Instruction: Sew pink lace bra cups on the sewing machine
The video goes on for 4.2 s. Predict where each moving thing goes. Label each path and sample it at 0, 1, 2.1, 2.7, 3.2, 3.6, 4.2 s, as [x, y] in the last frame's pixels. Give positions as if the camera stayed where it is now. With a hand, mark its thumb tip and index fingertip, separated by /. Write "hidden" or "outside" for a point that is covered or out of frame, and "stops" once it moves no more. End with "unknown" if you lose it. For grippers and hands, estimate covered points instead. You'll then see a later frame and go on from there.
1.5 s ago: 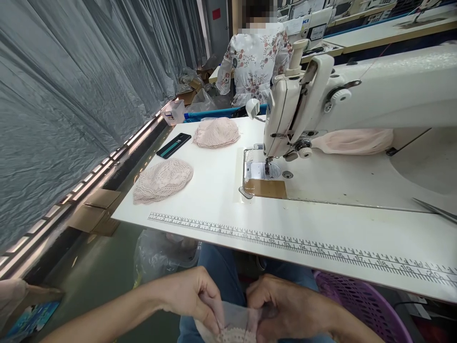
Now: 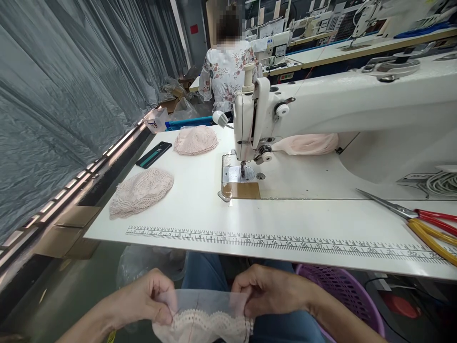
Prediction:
pink lace bra cup with sheer mesh edge: [204, 320] [199, 321] [204, 326] [198, 331] [193, 328] [202, 325] [203, 326]
left hand: [174, 325]/[172, 322] [169, 339]/[159, 315] outside/[167, 339] outside/[183, 334] [186, 325]/[191, 324] [183, 342]/[194, 328] outside/[197, 331]
right hand: [248, 332]/[233, 315] [240, 312]/[226, 313] [243, 327]/[232, 319] [231, 324]/[234, 331] [215, 334]/[222, 326] [220, 332]/[226, 334] [224, 336]/[228, 336]

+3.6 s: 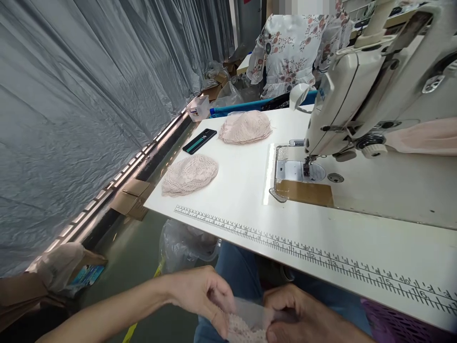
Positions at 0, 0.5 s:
left hand: [231, 338]/[236, 323] outside/[240, 328]

